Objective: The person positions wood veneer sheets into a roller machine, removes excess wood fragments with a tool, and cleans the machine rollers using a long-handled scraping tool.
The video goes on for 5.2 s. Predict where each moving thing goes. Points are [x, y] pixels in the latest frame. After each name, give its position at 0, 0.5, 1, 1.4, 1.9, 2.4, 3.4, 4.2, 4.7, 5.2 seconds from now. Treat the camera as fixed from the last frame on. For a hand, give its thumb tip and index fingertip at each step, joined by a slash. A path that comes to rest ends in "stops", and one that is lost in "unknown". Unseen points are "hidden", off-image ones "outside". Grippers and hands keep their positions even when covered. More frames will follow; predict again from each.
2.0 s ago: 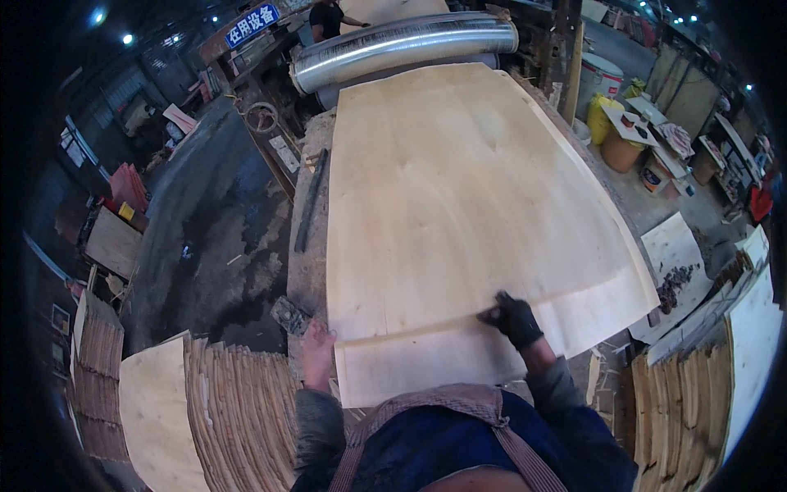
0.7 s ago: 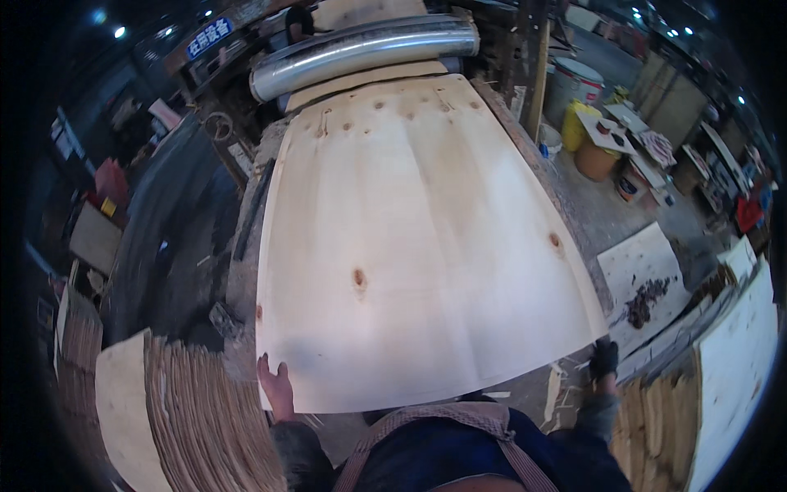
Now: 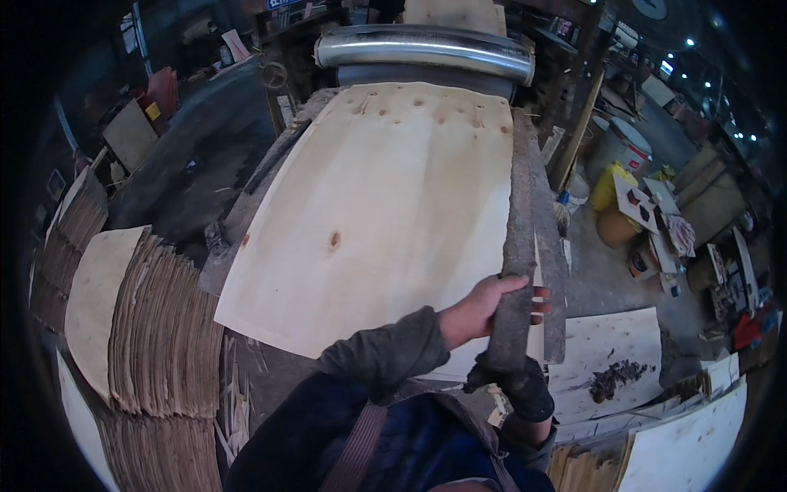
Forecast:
long dark wooden slat: [519, 234] [494, 228] [427, 244] [419, 244] [429, 233] [503, 232] [543, 229] [534, 208] stops
left hand: [524, 275]/[538, 276] [487, 263]/[499, 266] [369, 317]/[383, 304] [348, 324]/[365, 313] [367, 316]/[387, 301] [505, 307]/[510, 297] [350, 311]/[350, 302] [299, 292]/[301, 284] [266, 291]/[265, 282] [248, 302]/[237, 289]
right hand: [515, 378]/[487, 358] [513, 320]/[478, 329] [455, 209]/[426, 209] [429, 218]/[414, 216] [447, 196]/[431, 189] [518, 251]/[503, 238] [540, 322]/[547, 311] [542, 371]/[543, 367] [563, 354]/[572, 348] [424, 322]/[437, 309]

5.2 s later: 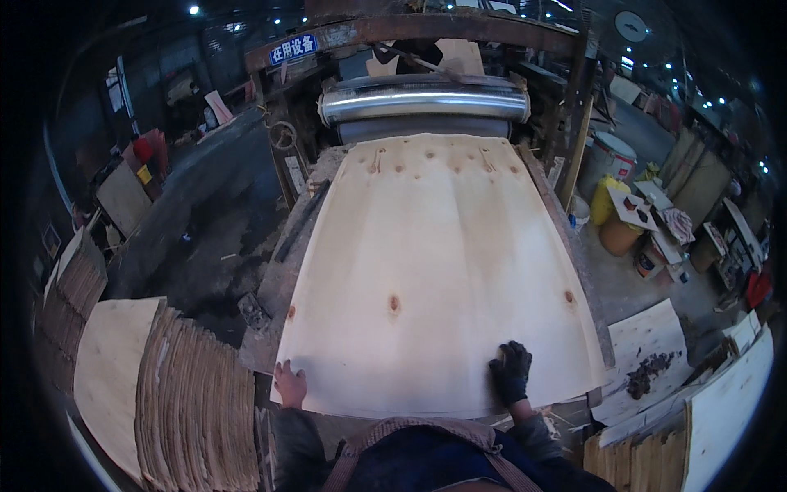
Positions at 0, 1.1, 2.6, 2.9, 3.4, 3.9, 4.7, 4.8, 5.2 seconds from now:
pale knotted veneer sheet: [440, 258] [435, 264] [420, 260] [425, 259] [417, 263] [409, 266] [414, 238] [417, 223] [424, 180]
left hand: [301, 374]/[286, 361] [308, 381]/[298, 365] [312, 384]/[302, 367] unknown
right hand: [493, 363]/[503, 348] [497, 359]/[504, 349] [501, 357]/[508, 347] [501, 357]/[509, 347] [500, 357]/[508, 347] [492, 374]/[491, 365] [458, 359]/[449, 369] [453, 335]/[446, 344] [436, 279]/[434, 277]

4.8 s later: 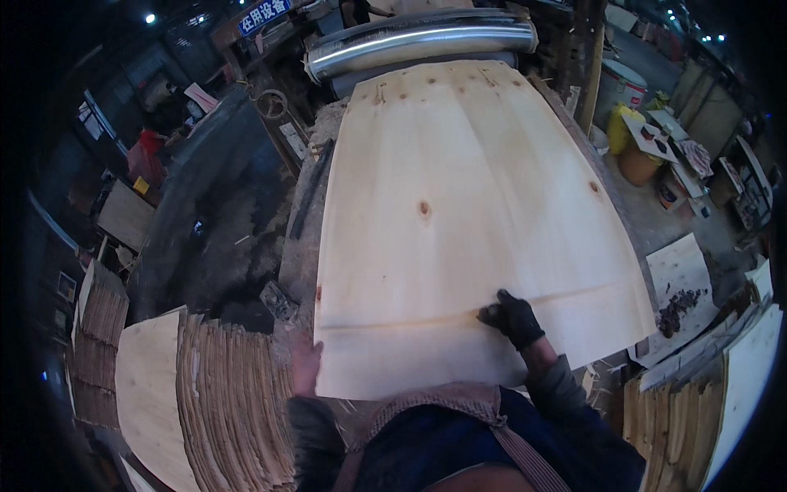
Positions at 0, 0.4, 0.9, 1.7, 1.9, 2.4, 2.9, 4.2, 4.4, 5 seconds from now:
pale knotted veneer sheet: [453, 172] [449, 121] [427, 82] hidden hidden hidden hidden hidden hidden hidden
pale knotted veneer sheet: [418, 357] [418, 357] [455, 228] [447, 200] [450, 158] [426, 116] [426, 116] hidden hidden hidden
pale knotted veneer sheet: hidden hidden hidden [407, 370] [407, 370] [460, 244] [434, 233] [472, 155] [461, 127] [461, 127]
pale knotted veneer sheet: hidden hidden hidden hidden hidden [327, 298] [327, 298] [327, 298] [327, 298] [443, 232]
left hand: [321, 345]/[308, 331] [351, 367]/[325, 353] [322, 356]/[313, 336] [318, 347]/[309, 331] [350, 365]/[329, 348] [335, 359]/[319, 345] [307, 354]/[303, 332] [320, 355]/[300, 339] [318, 364]/[311, 353] [277, 346]/[273, 327]
right hand: [502, 291]/[495, 301] [475, 230]/[472, 227] [481, 347]/[466, 343] [502, 324]/[498, 330] [483, 257]/[481, 258] [467, 331]/[454, 326] [509, 383]/[499, 388] [484, 242]/[480, 246] [467, 252]/[460, 249] [492, 366]/[481, 374]

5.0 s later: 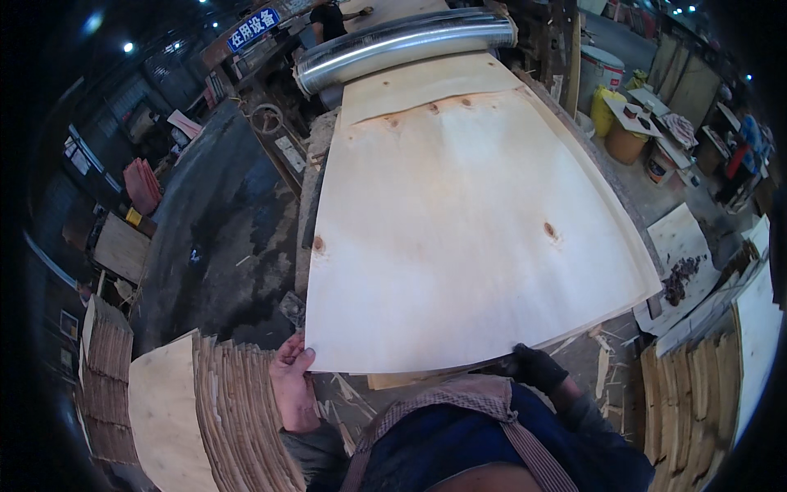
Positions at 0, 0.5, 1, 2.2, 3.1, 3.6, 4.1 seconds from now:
pale knotted veneer sheet: [461, 221] [460, 171] [435, 126] hidden hidden hidden hidden
tan streaked veneer sheet: hidden [448, 333] [448, 333] [473, 163] [424, 88] hidden hidden
tan streaked veneer sheet: hidden hidden hidden [462, 314] [469, 224] [462, 204] [457, 148]
left hand: [311, 353]/[304, 334] [355, 358]/[334, 345] [370, 364]/[358, 354] [380, 363]/[352, 350] [336, 347]/[333, 336] [314, 340]/[312, 327] [389, 362]/[366, 350]
right hand: [519, 347]/[508, 356] [493, 286]/[491, 292] [473, 273]/[465, 268] [505, 244]/[503, 251] [511, 347]/[499, 354] [528, 339]/[521, 348] [501, 227]/[495, 228]

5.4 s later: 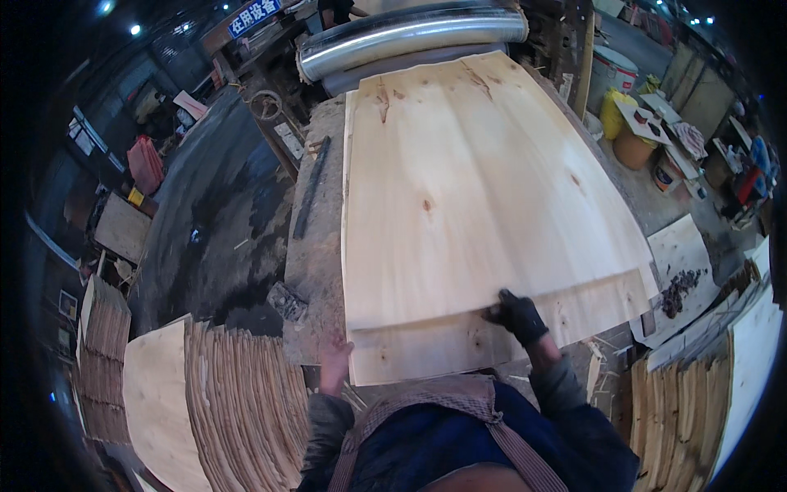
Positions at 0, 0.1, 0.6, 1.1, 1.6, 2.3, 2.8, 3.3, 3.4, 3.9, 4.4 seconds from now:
tan streaked veneer sheet: [477, 182] [478, 169] [454, 115] [454, 115] hidden hidden hidden hidden hidden hidden hidden
speckled veneer sheet: [443, 344] [443, 344] [443, 344] [456, 228] [449, 207] [356, 88] [356, 88] [356, 88] hidden hidden hidden
whitish veneer sheet: hidden hidden hidden hidden hidden [469, 269] [465, 214] [456, 204] [461, 204] [455, 198] [460, 203]
left hand: [351, 344]/[339, 331] [367, 353]/[349, 338] [369, 358]/[358, 344] [376, 356]/[358, 344] [359, 346]/[347, 330] [378, 358]/[352, 342] [363, 354]/[359, 338] [357, 353]/[351, 341] [366, 349]/[355, 335] [339, 337]/[323, 323] [299, 319]/[281, 302]
right hand: [503, 291]/[496, 301] [499, 263]/[492, 272] [465, 273]/[456, 271] [514, 360]/[506, 364] [513, 343]/[512, 349] [469, 236]/[463, 234] [488, 348]/[475, 348] [521, 346]/[512, 358] [526, 342]/[520, 346] [522, 313]/[533, 294] [521, 310]/[531, 294]

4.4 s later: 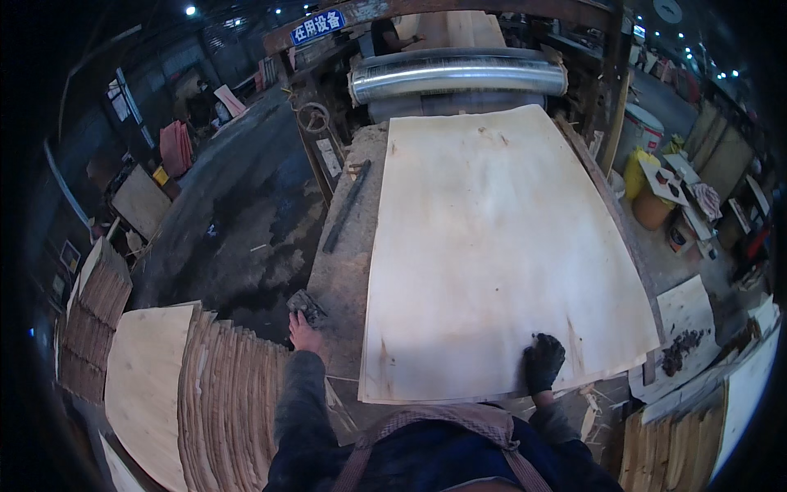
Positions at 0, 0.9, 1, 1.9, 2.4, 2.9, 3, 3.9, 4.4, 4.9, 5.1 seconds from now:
left hand: [313, 331]/[298, 311] [318, 333]/[298, 307] [323, 329]/[303, 304] [380, 348]/[369, 334] [363, 387]/[353, 381] [348, 419]/[344, 411] [349, 423]/[344, 415] [375, 444]/[373, 430] [446, 408]/[454, 394] [484, 392]/[492, 377] [501, 380]/[507, 363]
right hand: [531, 351]/[542, 336] [530, 350]/[540, 338] [534, 352]/[544, 340] [538, 358]/[541, 345] [530, 349]/[525, 341] [455, 406]/[450, 398] [449, 416]/[446, 408] [472, 453]/[471, 442] [517, 473]/[520, 463] [542, 472]/[546, 463] [591, 446]/[593, 439]

